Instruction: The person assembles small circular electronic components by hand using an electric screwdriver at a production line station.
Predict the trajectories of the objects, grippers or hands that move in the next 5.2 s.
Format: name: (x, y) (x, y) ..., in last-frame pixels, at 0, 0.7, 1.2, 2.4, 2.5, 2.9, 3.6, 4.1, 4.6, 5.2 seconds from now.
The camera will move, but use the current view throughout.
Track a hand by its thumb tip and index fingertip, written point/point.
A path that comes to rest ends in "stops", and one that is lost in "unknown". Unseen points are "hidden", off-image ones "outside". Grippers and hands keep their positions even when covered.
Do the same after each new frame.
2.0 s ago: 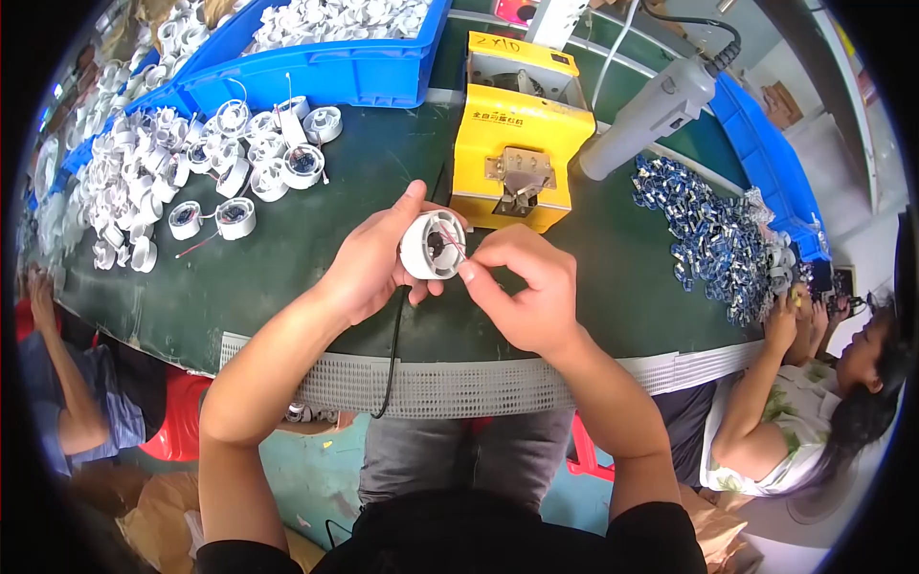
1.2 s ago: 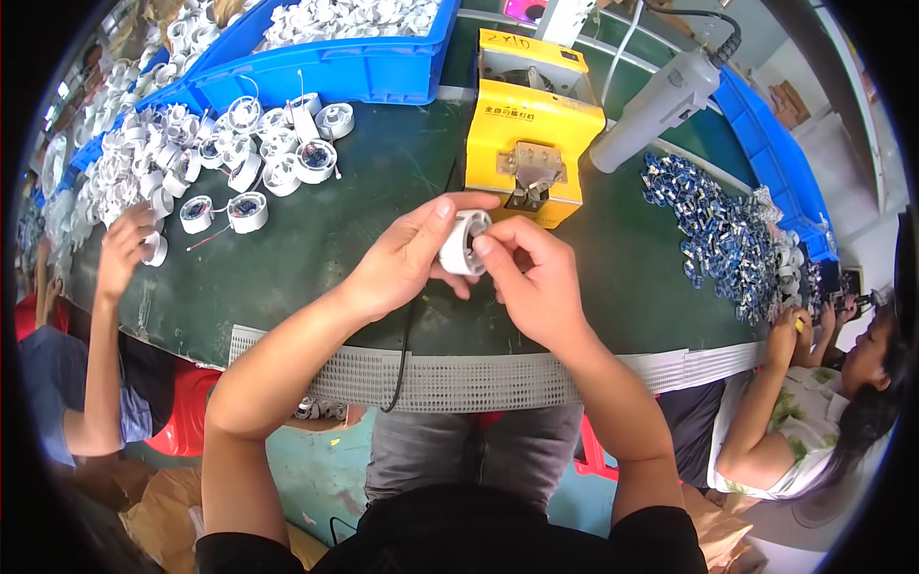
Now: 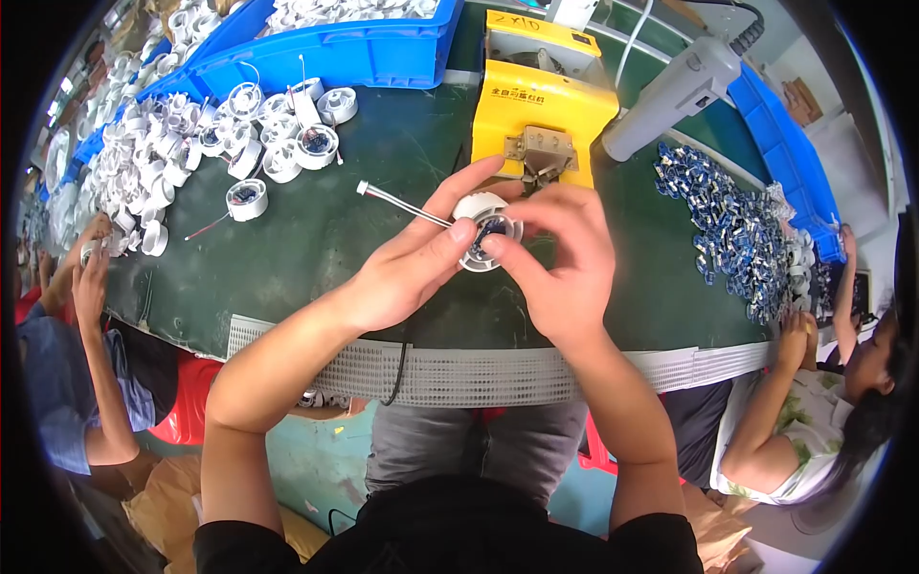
grey electric screwdriver: (673, 98) (673, 98) (726, 93) (620, 147) (618, 148) (606, 146) (732, 102) (749, 67) (658, 80) (622, 139)
small blue circuit board with wires: (491, 234) (488, 252) (485, 251) stops
left hand: (461, 212)/(497, 164) (488, 253)/(510, 210) (488, 251)/(510, 227) (480, 239)/(501, 227) (480, 239)/(501, 227) (481, 239)/(499, 227) (483, 239)/(499, 227) (488, 250)/(499, 232) (485, 245)/(500, 228) (484, 239)/(499, 228)
right hand: (497, 239)/(513, 208) (514, 221)/(520, 201) (678, 78)/(682, 68) (525, 157)/(537, 134) (525, 156)/(536, 133) (510, 161)/(524, 137) (721, 61)/(698, 31) (682, 11)/(690, 14) (577, 74)/(587, 72) (518, 145)/(537, 125)

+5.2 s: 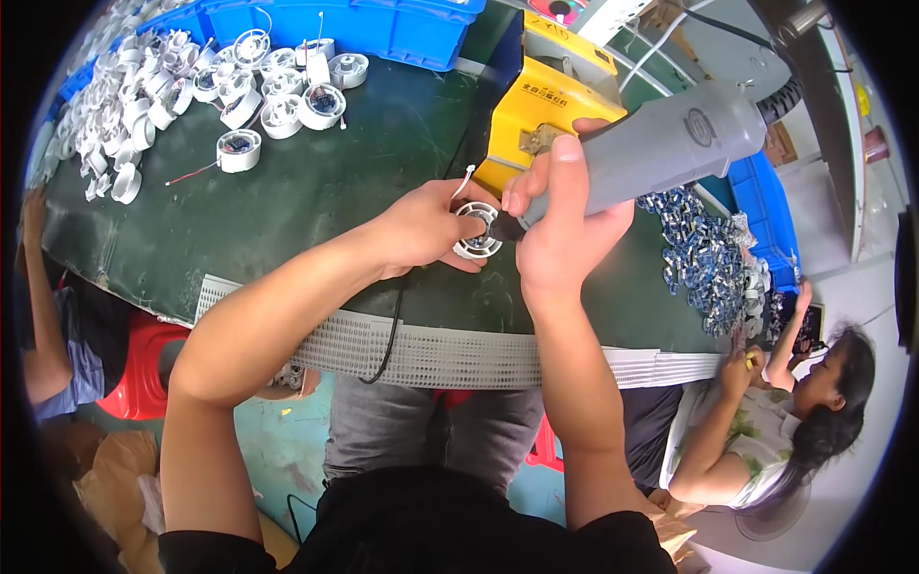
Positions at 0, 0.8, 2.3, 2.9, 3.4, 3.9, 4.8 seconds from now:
grey electric screwdriver: (646, 152) (635, 156) (691, 132) stops
round white plastic housing: hidden (614, 293) (521, 230) (505, 206) (507, 233) (501, 206) (510, 223)
small blue circuit board with wires: hidden hidden (541, 234) (541, 252) (540, 267) (530, 255) (511, 232)
left hand: (482, 223)/(495, 215) (483, 220)/(494, 215) (514, 265)/(536, 198) (479, 183)/(512, 170) (488, 197)/(510, 193) (467, 166)/(497, 168) (481, 204)/(520, 178)
right hand: (558, 138)/(571, 124) (561, 140)/(569, 126) (563, 222)/(553, 199) (526, 237)/(528, 240) (511, 237)/(519, 241) (549, 225)/(564, 211) (515, 233)/(521, 212)

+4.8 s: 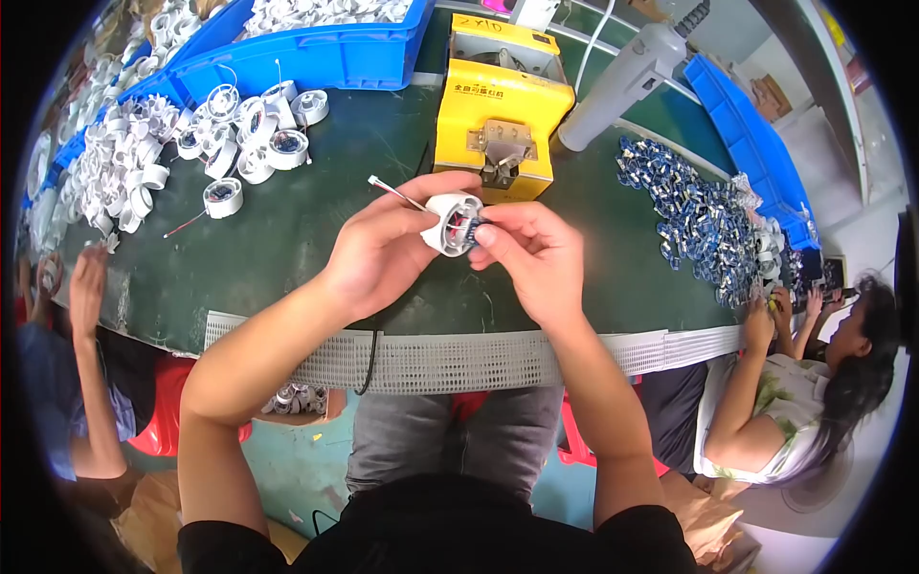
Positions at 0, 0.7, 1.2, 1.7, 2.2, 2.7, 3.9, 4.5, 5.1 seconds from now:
grey electric screwdriver: (625, 86) (625, 86) (625, 86) (625, 86) (625, 86) (625, 86) (620, 52) (589, 124) (547, 121)
round white plastic housing: (451, 224) (472, 233) (465, 238) (463, 243) (448, 220) (444, 212) (446, 226) stops
small blue circuit board with wires: (472, 232) (471, 231) (466, 240) (462, 245) (449, 221) (445, 216) (448, 229) stops
left hand: (431, 211)/(470, 178) (473, 239)/(481, 190) (458, 241)/(474, 197) (453, 243)/(476, 196) (440, 222)/(451, 191) (441, 219)/(449, 185) (450, 224)/(457, 204) stops
right hand: (475, 233)/(479, 211) (478, 232)/(487, 206) (473, 231)/(476, 211) (469, 236)/(471, 212) (542, 227)/(495, 214) (574, 222)/(495, 209) (542, 54)/(564, 39) (487, 138)/(512, 102) (445, 158)/(473, 120)

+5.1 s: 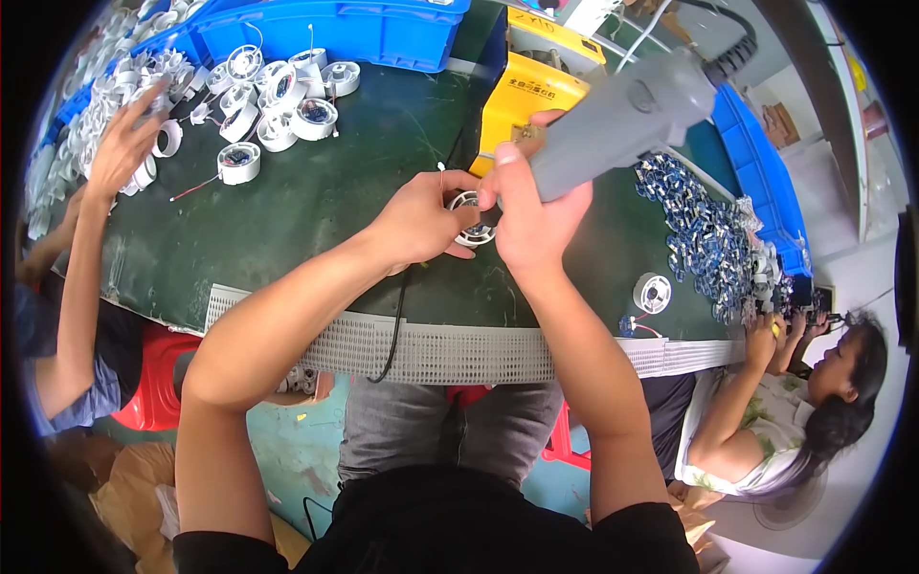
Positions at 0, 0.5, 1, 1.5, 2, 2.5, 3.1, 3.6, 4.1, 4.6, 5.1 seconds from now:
grey electric screwdriver: (603, 132) (673, 110) (673, 110) (673, 110) (673, 110) (673, 110) (673, 110) (673, 110) (673, 110) (673, 110) (675, 81)
round white plastic housing: (472, 218) (351, 122) (375, 95) stops
round white plastic housing: (652, 293) (652, 293) (520, 266) (499, 212) (488, 207) (487, 217) (499, 195) (503, 218) (508, 225) (485, 244) (480, 239)
small blue circuit board with wires: (472, 220) (427, 160) (375, 95) stops
small blue circuit board with wires: (627, 326) (602, 300) (571, 270) (537, 239) (556, 238) (578, 237) (551, 226) (528, 217) (532, 222) (493, 241) (482, 235)
left hand: (481, 212)/(487, 200) (363, 133)/(360, 92) (511, 235)/(520, 248) (473, 204)/(514, 174) (463, 168)/(493, 177) (469, 180)/(494, 184) (463, 175)/(486, 162) (491, 199)/(521, 176) (496, 210)/(523, 170) (492, 243)/(502, 219) (488, 235)/(496, 220)
right hand: (497, 151)/(527, 118) (610, 262)/(657, 227) (496, 296)/(549, 221) (535, 192)/(544, 159) (506, 226)/(507, 235) (514, 227)/(536, 198) (553, 207)/(555, 189) (505, 228)/(516, 211) (498, 234)/(530, 193) (611, 141)/(662, 131) (604, 73)/(630, 58)

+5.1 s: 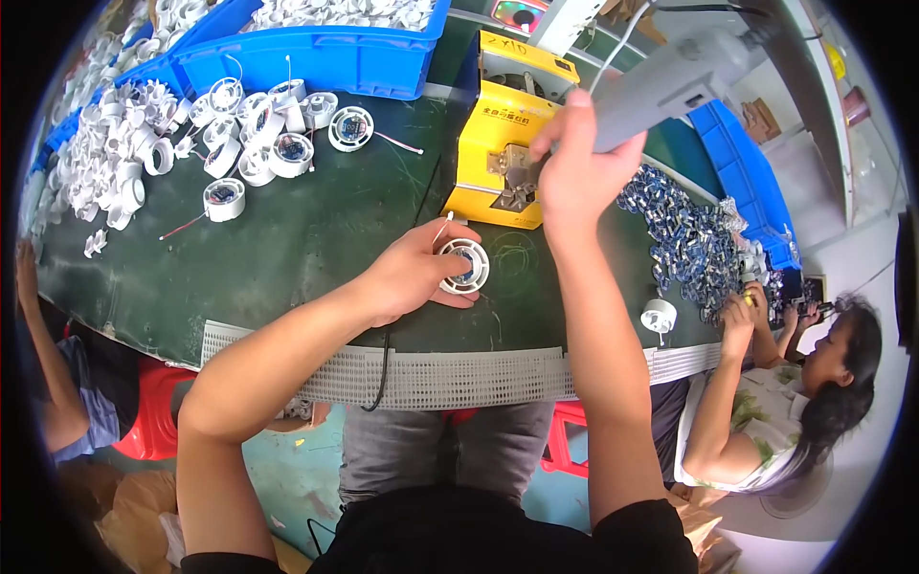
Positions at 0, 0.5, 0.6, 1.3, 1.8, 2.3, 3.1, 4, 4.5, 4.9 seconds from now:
grey electric screwdriver: (646, 98) (621, 167) (607, 168) (596, 168) (648, 131) stops
round white plastic housing: (461, 265) (459, 261) (459, 261) (460, 260) (404, 221) (321, 128) stops
round white plastic housing: (658, 316) (658, 316) (658, 316) (658, 316) (658, 316) (596, 305) (482, 239) (445, 250) (443, 231) (451, 234)
small blue circuit board with wires: hidden hidden hidden hidden hidden (584, 242) hidden hidden (497, 249) (461, 239)
left hand: (469, 261)/(476, 246) (465, 254)/(479, 243) (465, 254)/(479, 243) (465, 252)/(479, 242) (390, 213)/(401, 194) (496, 291)/(503, 268) (457, 269)/(487, 202) (433, 207)/(459, 213) (414, 206)/(442, 197) (417, 222)/(456, 192)
right hand: (574, 95)/(601, 77) (534, 179)/(561, 134) (522, 183)/(549, 138) (510, 189)/(533, 148) (549, 251)/(586, 203) (588, 302)/(614, 291) (504, 222)/(495, 203) (474, 260)/(475, 231) (476, 256)/(477, 221) (467, 242)/(462, 219)

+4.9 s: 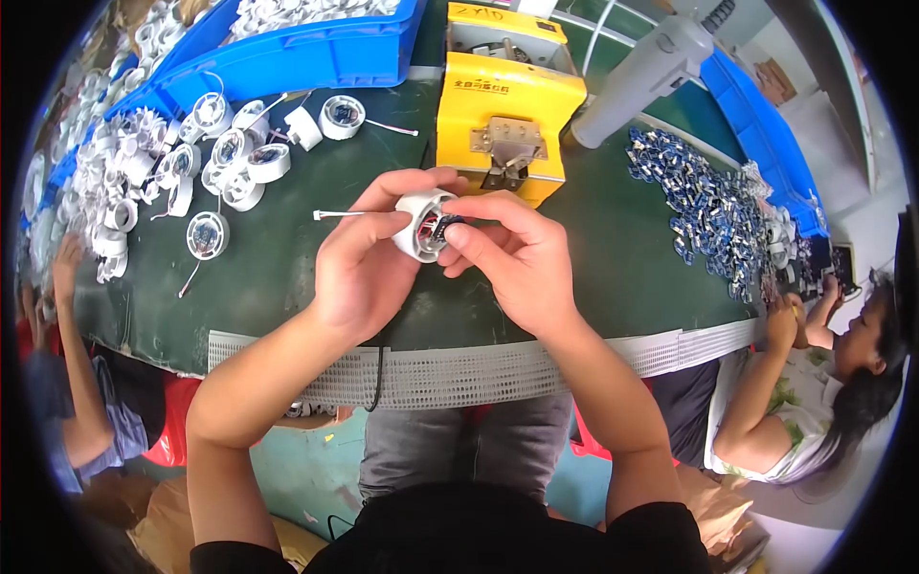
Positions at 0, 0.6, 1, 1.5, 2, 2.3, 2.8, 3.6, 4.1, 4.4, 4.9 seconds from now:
grey electric screwdriver: (642, 80) (642, 80) (641, 76) (641, 42) (628, 124) (588, 141) (565, 128) (634, 57) stops
round white plastic housing: (425, 225) (454, 227) (450, 252) (452, 251) (452, 247) (454, 247) (455, 243) (346, 149) (283, 98) stops
round white plastic housing: hidden hidden hidden hidden hidden hidden (687, 324) (695, 298) (481, 286) (427, 216) (446, 227)
small blue circuit board with wires: (447, 228) (453, 229) (451, 253) (453, 253) (455, 248) (458, 251) (458, 247) (348, 151) (284, 97) stops
small blue circuit board with wires: hidden hidden hidden hidden hidden hidden hidden hidden (460, 203) (496, 212) (496, 262)
left hand: (394, 215)/(433, 178) (458, 236)/(464, 180) (457, 249)/(462, 225) (456, 239)/(468, 229) (455, 233)/(468, 223) (455, 233)/(471, 226) (456, 226)/(469, 218) (312, 138)/(286, 88) (483, 271)/(504, 243) (453, 247)/(465, 198) (450, 255)/(466, 198)
right hand: (453, 231)/(447, 206) (454, 232)/(466, 195) (589, 113)/(630, 85) (565, 40)/(576, 34) (546, 123)/(555, 95) (510, 154)/(518, 113) (476, 160)/(487, 123) (681, 296)/(700, 279) (455, 309)/(496, 222) (511, 207)/(474, 201) (522, 213)/(526, 195)

